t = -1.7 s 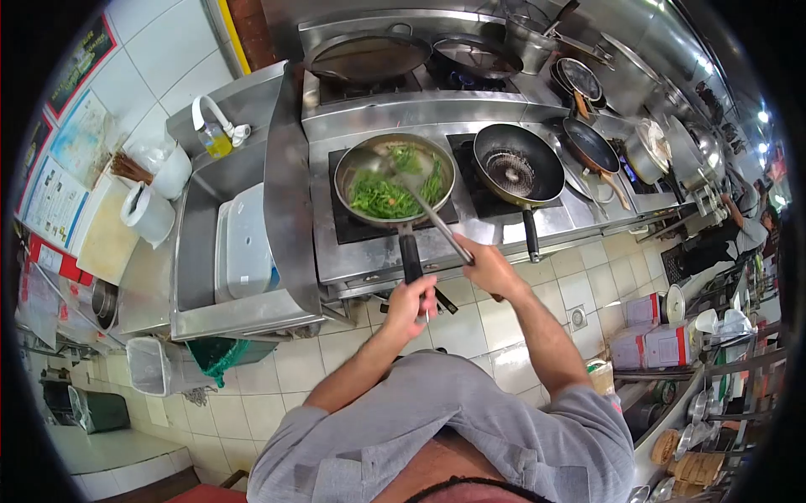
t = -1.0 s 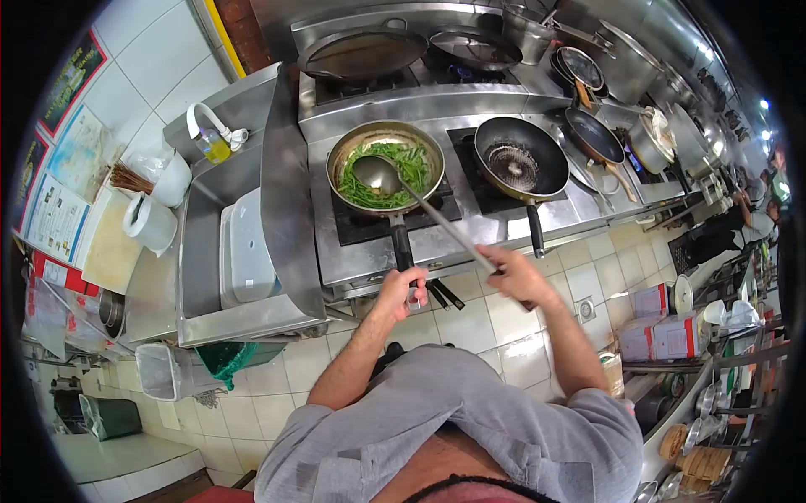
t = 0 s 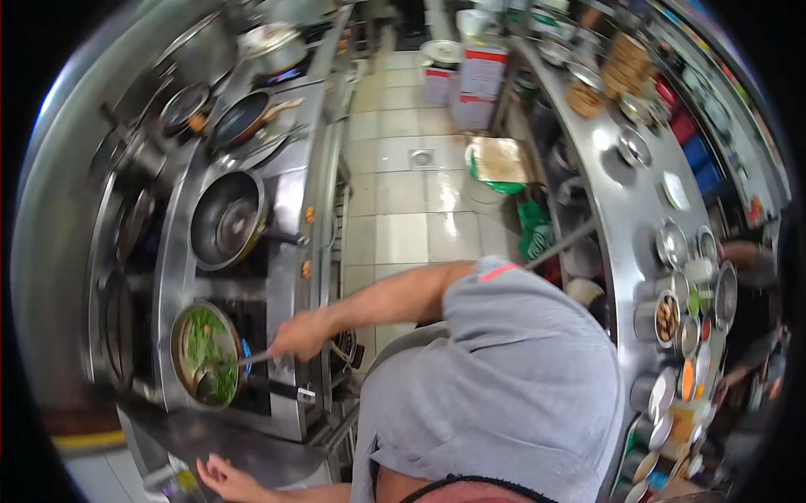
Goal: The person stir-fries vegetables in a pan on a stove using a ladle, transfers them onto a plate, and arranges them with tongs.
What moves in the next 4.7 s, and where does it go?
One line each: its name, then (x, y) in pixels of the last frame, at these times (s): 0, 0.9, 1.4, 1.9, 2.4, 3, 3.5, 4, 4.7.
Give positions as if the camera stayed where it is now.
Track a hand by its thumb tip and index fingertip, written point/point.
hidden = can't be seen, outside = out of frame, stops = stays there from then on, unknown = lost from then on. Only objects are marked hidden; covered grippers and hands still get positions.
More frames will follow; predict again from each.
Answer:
long metal ladle: (246, 362) (220, 337) (236, 369) (222, 357) (231, 363) (234, 357) (229, 370) (226, 370) (239, 358)
left hand: (210, 459)/(197, 459) (218, 474)/(211, 475) (219, 473)/(213, 474) (221, 472)/(214, 473) (221, 472)/(214, 472) (222, 472)/(216, 472) (221, 472)/(216, 474) (222, 472)/(216, 473) (238, 448)/(231, 450)
right hand: (302, 352)/(277, 354) (284, 320)/(252, 319) (296, 338)/(263, 340) (282, 333)/(252, 333) (298, 327)/(263, 331) (291, 330)/(260, 332) (291, 341)/(259, 341) (278, 341)/(248, 341) (298, 319)/(265, 323)

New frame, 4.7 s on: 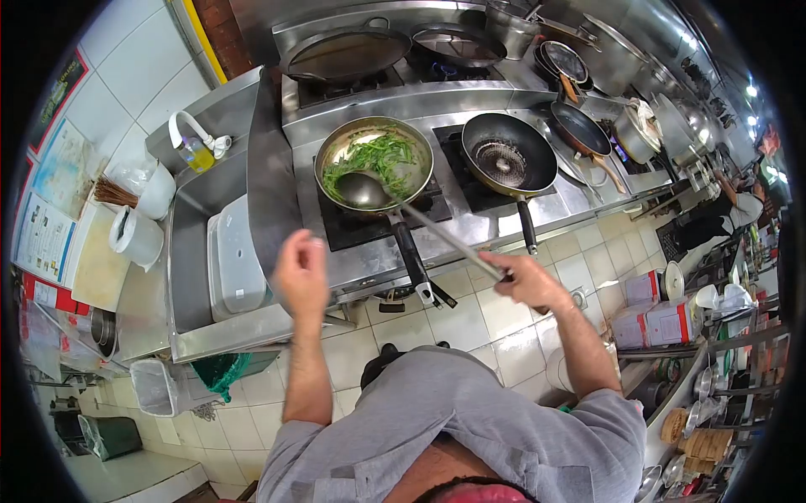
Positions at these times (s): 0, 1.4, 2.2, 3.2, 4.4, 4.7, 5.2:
long metal ladle: (429, 225) (411, 217) (419, 209) (410, 214) (433, 229) (420, 210) (434, 223)
left hand: (319, 242)/(308, 232) (404, 262)/(399, 272) (418, 264)/(416, 273) (418, 261)/(411, 261) (414, 261)/(410, 257) (427, 272)/(423, 274) (414, 261)/(407, 262)
right hand: (499, 284)/(481, 249) (480, 287)/(465, 251) (478, 278)/(463, 243) (467, 273)/(451, 242) (508, 293)/(488, 258) (486, 277)/(467, 243) (480, 292)/(472, 252)

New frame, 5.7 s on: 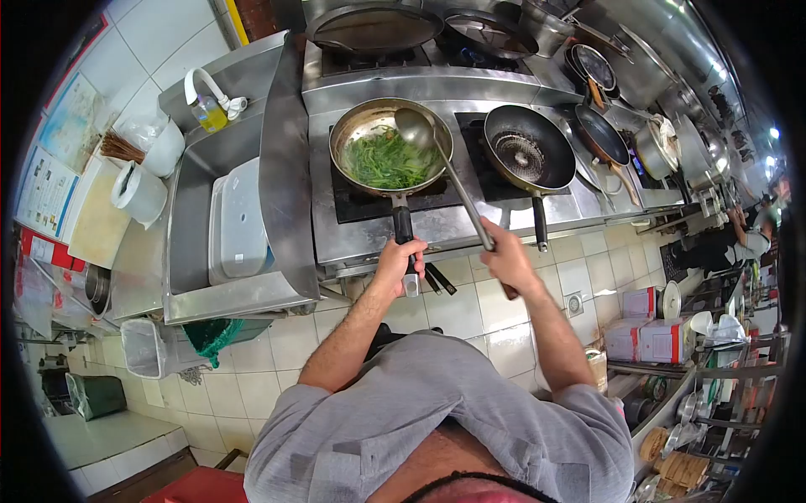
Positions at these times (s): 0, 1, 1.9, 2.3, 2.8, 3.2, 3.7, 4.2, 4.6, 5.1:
long metal ladle: (455, 179) (420, 197) (446, 190) (469, 174) (477, 192) (453, 213) (445, 207) (462, 195) (475, 209) (436, 199)
left hand: (425, 243)/(417, 241) (418, 240)/(415, 238) (375, 237)/(402, 245) (358, 307)/(357, 312) (353, 326)/(349, 328) (377, 282)/(388, 289) (422, 238)/(419, 245) (441, 257)/(438, 264) (436, 253)/(430, 256) (432, 244)/(426, 245)
right hand: (483, 258)/(479, 223) (459, 259)/(454, 224) (484, 251)/(479, 212) (475, 244)/(473, 212) (485, 269)/(480, 241) (498, 284)/(488, 246) (498, 268)/(483, 233) (517, 257)/(499, 226) (510, 277)/(501, 238) (468, 265)/(465, 226)

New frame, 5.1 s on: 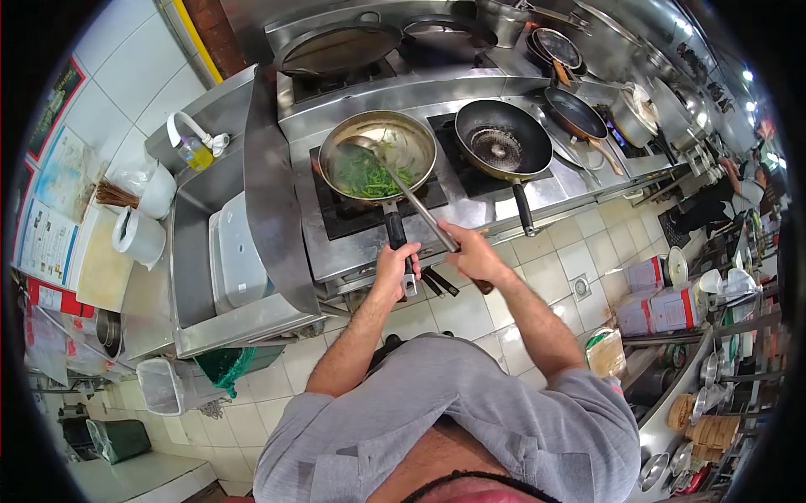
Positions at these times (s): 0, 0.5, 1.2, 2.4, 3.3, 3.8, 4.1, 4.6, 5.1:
metal frying pan with green vegetables: (378, 156) (383, 170) (378, 157) (377, 156) (379, 155) (379, 154) (376, 156) (382, 176) (372, 159)
long metal ladle: (413, 201) (414, 203) (419, 197) (409, 200) (415, 201) (415, 187) (443, 199) (435, 199) (433, 199)
left hand: (416, 244)/(411, 247) (431, 261)/(428, 270) (423, 248)/(417, 250) (415, 244)/(407, 245) (415, 246)/(406, 247) (414, 246)/(405, 246) (411, 246)/(402, 246) (429, 265)/(427, 278) (412, 251)/(408, 259)
right hand: (453, 259)/(445, 222) (456, 269)/(449, 233) (453, 263)/(452, 229) (452, 267)/(447, 230) (455, 266)/(452, 232) (440, 242)/(438, 211) (515, 241)/(489, 218) (490, 265)/(478, 232) (473, 263)/(467, 230)

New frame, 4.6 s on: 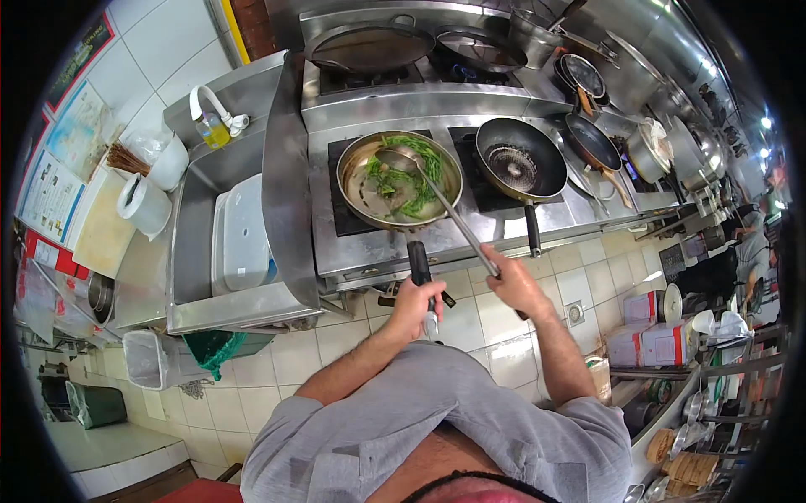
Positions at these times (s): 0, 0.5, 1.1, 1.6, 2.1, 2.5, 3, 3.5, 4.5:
metal frying pan with green vegetables: (399, 180) (391, 161) (392, 161) (394, 159) (391, 153) (388, 170) (388, 191) (390, 172) (388, 162)
long metal ladle: (451, 210) (449, 209) (452, 207) (441, 209) (444, 208) (442, 212) (480, 235) (472, 214) (454, 204)
left hand: (438, 274)/(433, 287) (422, 258)/(417, 265) (424, 258)/(418, 263) (421, 256)/(416, 260) (422, 259)/(417, 264) (427, 268)/(423, 276) (424, 298)/(417, 303) (419, 286)/(412, 284) (414, 274)/(407, 267)
right hand: (496, 282)/(489, 247) (480, 277)/(478, 245) (473, 284)/(474, 250) (467, 269)/(466, 236) (485, 271)/(477, 237) (485, 278)/(477, 245) (569, 290)/(549, 257) (553, 262)/(535, 234) (513, 278)/(504, 241)

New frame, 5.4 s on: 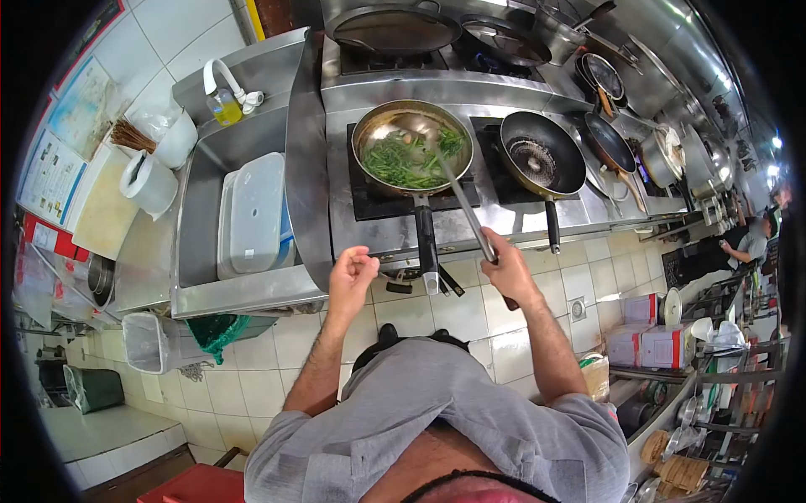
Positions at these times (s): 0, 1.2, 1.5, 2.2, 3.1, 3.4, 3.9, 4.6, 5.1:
metal frying pan with green vegetables: (412, 147) (412, 147) (412, 147) (412, 147) (412, 147) (417, 143) (417, 139) (417, 135) (414, 113)
long metal ladle: (458, 195) (468, 193) (482, 191) (444, 184) (482, 177) (461, 197) (462, 194) (497, 186) (485, 171)
left hand: (377, 263)/(369, 250) (330, 201)/(312, 188) (330, 210)/(314, 197) (331, 214)/(317, 200) (446, 225)/(450, 231) (453, 227)/(447, 238) (450, 243)/(445, 252) (444, 242)/(437, 250) (448, 218)/(440, 223)
right hand: (483, 267)/(482, 233) (494, 249)/(490, 219) (511, 257)/(503, 227) (473, 250)/(472, 219) (504, 245)/(501, 215) (504, 253)/(496, 221) (506, 264)/(499, 229) (563, 245)/(549, 217) (541, 232)/(532, 204)

